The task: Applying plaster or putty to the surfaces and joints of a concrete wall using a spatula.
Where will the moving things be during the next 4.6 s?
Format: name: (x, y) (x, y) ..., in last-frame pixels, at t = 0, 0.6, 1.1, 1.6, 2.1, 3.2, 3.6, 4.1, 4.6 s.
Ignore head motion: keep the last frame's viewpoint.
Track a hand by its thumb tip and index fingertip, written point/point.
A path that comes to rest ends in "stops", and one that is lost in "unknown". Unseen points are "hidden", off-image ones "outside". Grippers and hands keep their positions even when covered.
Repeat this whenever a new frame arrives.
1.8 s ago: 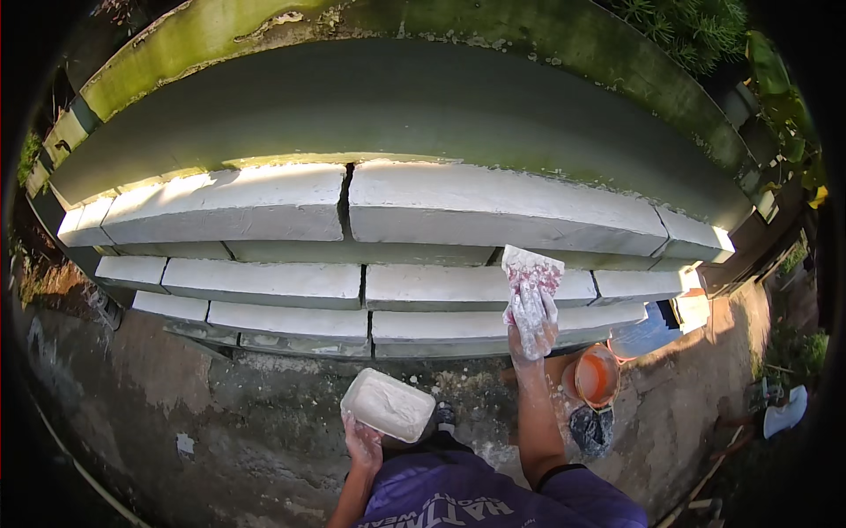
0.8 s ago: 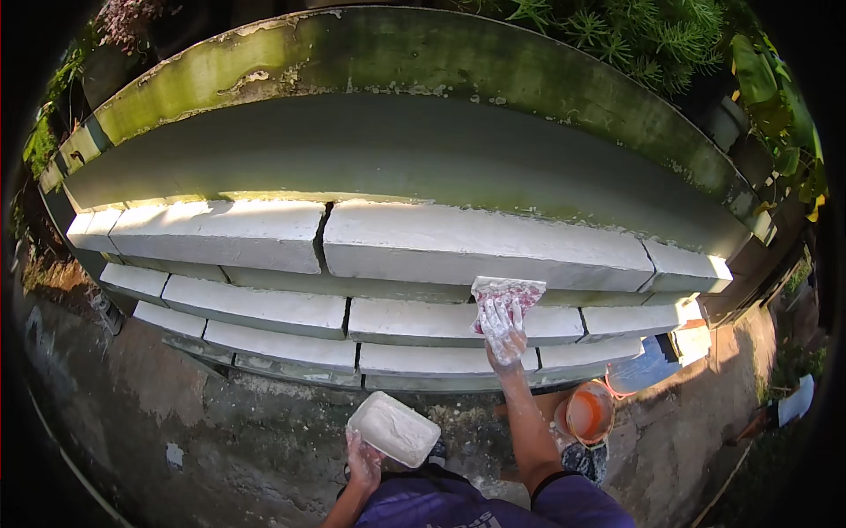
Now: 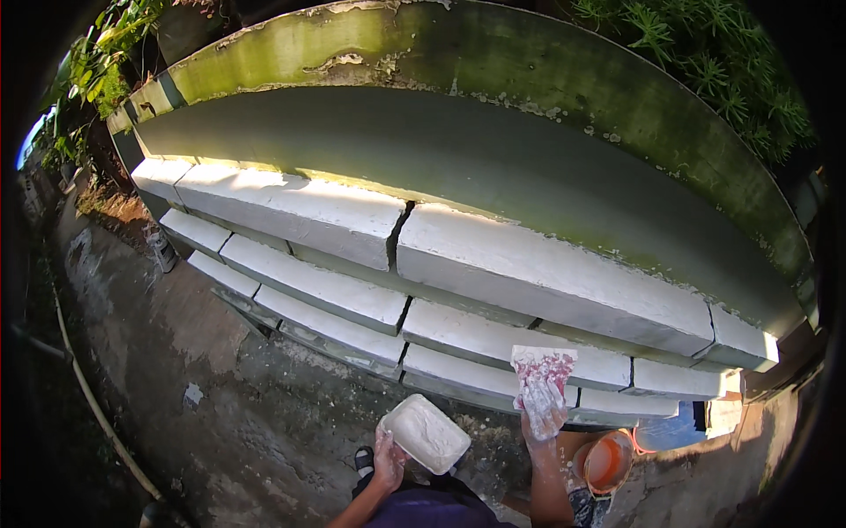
white plastic tub of putty: (426, 434) (384, 433) (362, 435) (376, 431) (391, 441) (415, 434) (418, 429) (431, 429) (430, 419)
red putty-covered scraper: (543, 367) (522, 383) (509, 371) (478, 462) (498, 456) (586, 362) (579, 339) (551, 370) (456, 405)
left hand: (390, 434)/(390, 419) (348, 432)/(350, 418) (330, 427)/(336, 413) (338, 417)/(352, 407) (353, 425)/(368, 419) (378, 441)/(388, 428) (378, 435)/(389, 420) (392, 432)/(398, 421) (395, 419)/(390, 405)
right hand: (530, 398)/(526, 390) (521, 401)/(516, 394) (509, 384)/(502, 376) (479, 475)/(491, 471) (509, 468)/(511, 460) (554, 390)/(556, 377) (551, 359)/(552, 345) (555, 388)/(558, 374) (457, 404)/(455, 387)

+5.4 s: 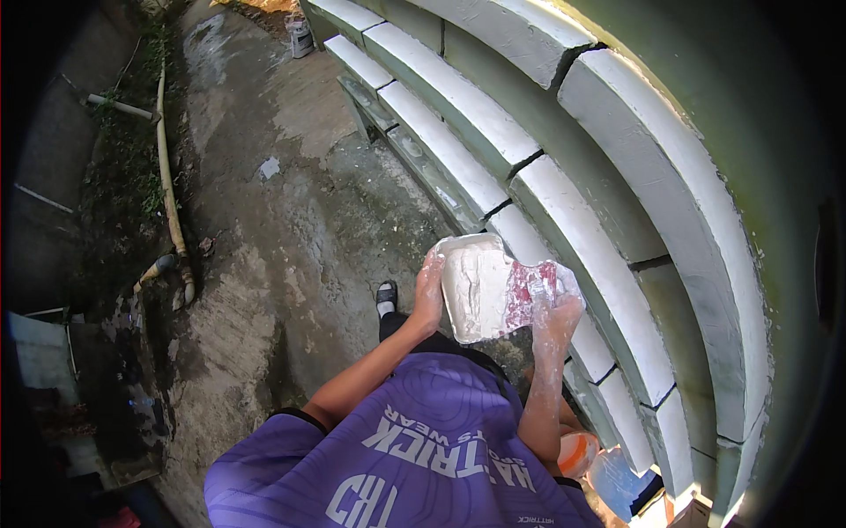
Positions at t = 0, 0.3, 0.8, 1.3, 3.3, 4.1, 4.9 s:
white plastic tub of putty: (476, 286) (482, 287) (468, 277) (471, 273) (434, 267) (420, 248) (431, 267)
red putty-covered scraper: (525, 292) (541, 290) (649, 362) (687, 370) (687, 319) (694, 399) (658, 385)
left hand: (439, 255)/(450, 243) (441, 256)/(459, 249) (435, 247)/(462, 245) (439, 242)/(466, 240) (403, 230)/(430, 231) (388, 214)/(416, 217) (402, 232)/(427, 235)
right hand: (533, 286)/(543, 266) (558, 286)/(554, 270) (657, 376)/(665, 370) (676, 394)/(684, 395) (654, 299)/(669, 296) (680, 386)/(685, 392) (644, 394)/(653, 420)

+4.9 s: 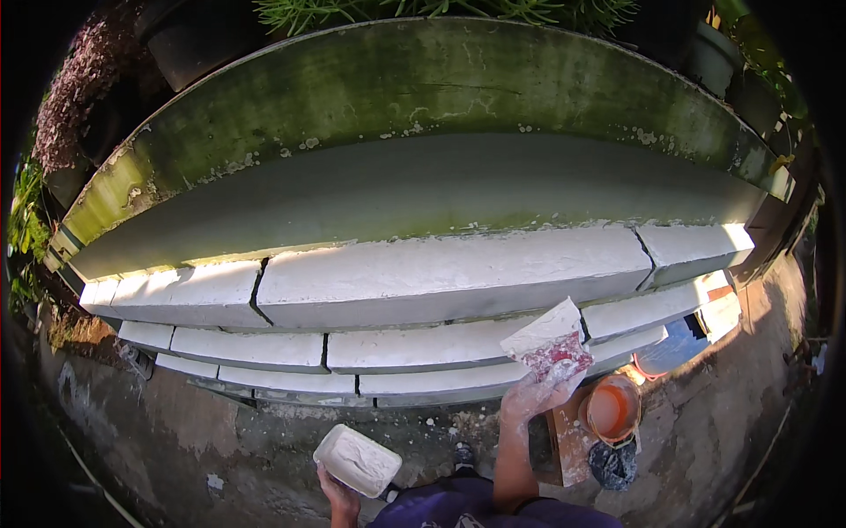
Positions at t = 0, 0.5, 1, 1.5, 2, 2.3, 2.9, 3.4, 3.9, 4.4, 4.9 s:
white plastic tub of putty: (358, 461) (358, 457) (356, 456) (382, 450) (379, 450) (366, 450) (358, 445) (381, 444) (415, 463) (422, 485) outside
red putty-covered scraper: (551, 346) (563, 346) (508, 315) (518, 348) (488, 355) (483, 333) (504, 348) (561, 327) (558, 309) (524, 329) (469, 414)
left hand: (318, 462)/(334, 447) (318, 457)/(334, 443) (316, 456)/(333, 442) (341, 449)/(359, 434) (339, 454)/(355, 437) (326, 453)/(343, 437) (319, 446)/(335, 432) (343, 446)/(360, 431) (376, 467)/(389, 452) (384, 496)/(390, 483) outside
right hand: (549, 364)/(581, 358) (575, 363)/(577, 345) (503, 340)/(492, 332) (505, 368)/(495, 360) (479, 381)/(470, 374) (470, 355)/(459, 345) (496, 366)/(492, 355) (549, 346)/(547, 333) (547, 338)/(542, 322) (517, 361)/(511, 344) (488, 429)/(463, 419)

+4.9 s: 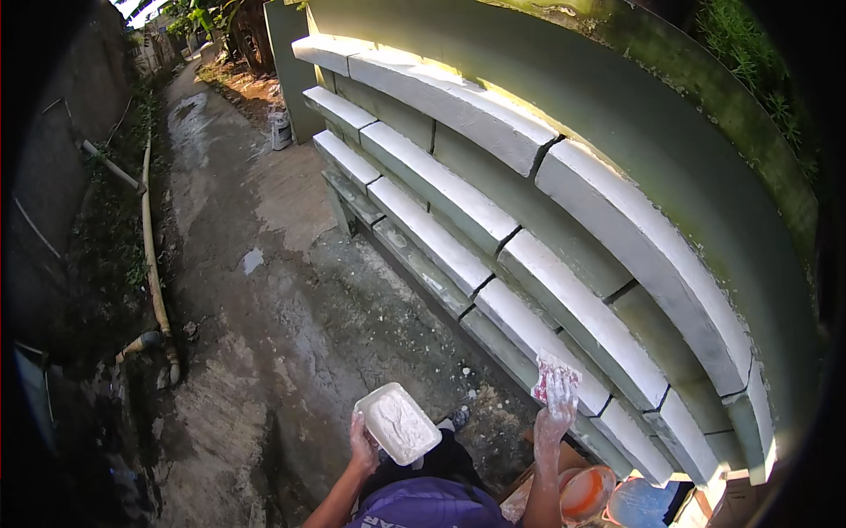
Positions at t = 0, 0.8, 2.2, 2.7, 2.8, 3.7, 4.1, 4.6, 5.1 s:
white plastic tub of putty: (398, 424) (324, 409) (351, 384) (365, 357) (371, 353) (384, 367) (386, 368) (398, 370) (400, 369)
red putty-covered scraper: (556, 378) (550, 411) (593, 325) (594, 335) (589, 343) (697, 362) (652, 367) (678, 357) (680, 352)
left hand: (358, 414)/(372, 403) (286, 413)/(299, 399) (312, 382)/(330, 370) (326, 354)/(343, 342) (332, 349)/(349, 337) (347, 358)/(366, 350) (350, 357)/(368, 350) (363, 357)/(383, 351) (369, 355)/(385, 350)
right hand: (552, 403)/(551, 376) (551, 430)/(550, 411) (594, 349)/(584, 330) (584, 355)/(585, 335) (583, 368)/(579, 349) (676, 381)/(679, 365) (634, 382)/(637, 369) (659, 366)/(667, 351) (664, 364)/(669, 347)

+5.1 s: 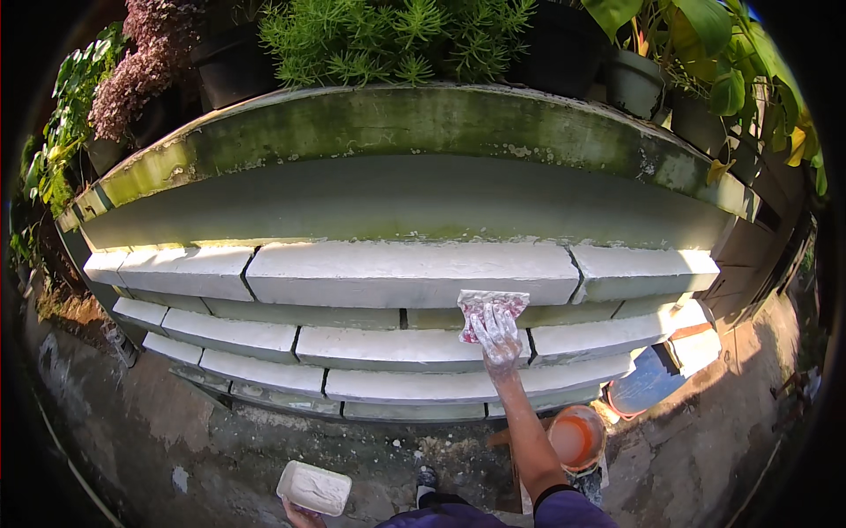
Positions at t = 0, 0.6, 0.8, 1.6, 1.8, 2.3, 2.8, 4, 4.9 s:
white plastic tub of putty: (315, 488) (311, 488) (311, 488) hidden hidden hidden (330, 510) outside (369, 519)
red putty-covered scraper: (492, 310) (480, 315) (432, 355) (396, 363) (540, 312) (386, 345) (380, 460) (400, 483) (449, 298)
right hand: (487, 330)/(474, 318) (471, 336)/(460, 323) (434, 375)/(419, 369) (401, 386)/(387, 373) (520, 341)/(528, 322) (404, 372)/(390, 352) (388, 468)/(383, 456) (412, 495)/(407, 473) (434, 315)/(432, 296)

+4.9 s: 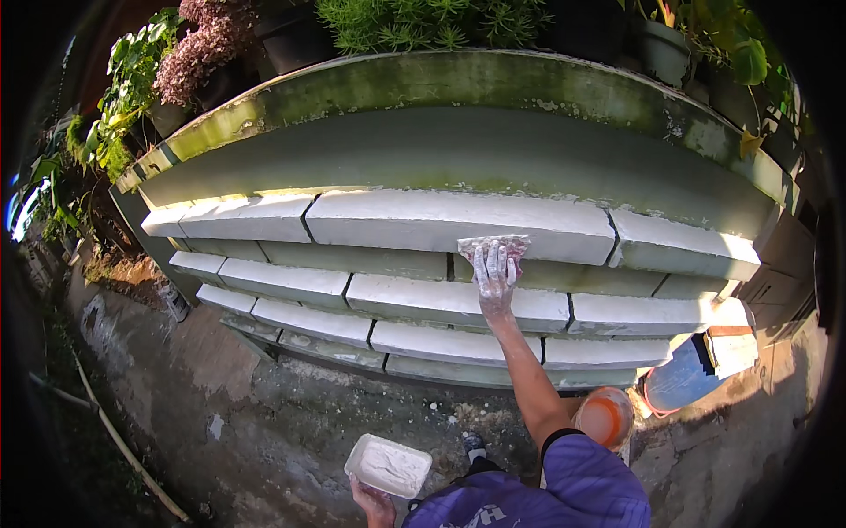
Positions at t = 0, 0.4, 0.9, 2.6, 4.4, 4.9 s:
white plastic tub of putty: (389, 466) (382, 463) (376, 467) (357, 481) hidden hidden
red putty-covered scraper: (494, 252) (485, 282) (502, 294) (536, 257) (538, 255) (494, 249)
left hand: (352, 475)/(363, 460) (346, 472)/(359, 458) (341, 475)/(355, 462) (326, 494)/(334, 480) unknown
right hand: (479, 268)/(477, 249) (469, 303)/(468, 285) (507, 321)/(503, 308) (512, 281)/(522, 261) (525, 284)/(516, 271) (482, 286)/(472, 271)

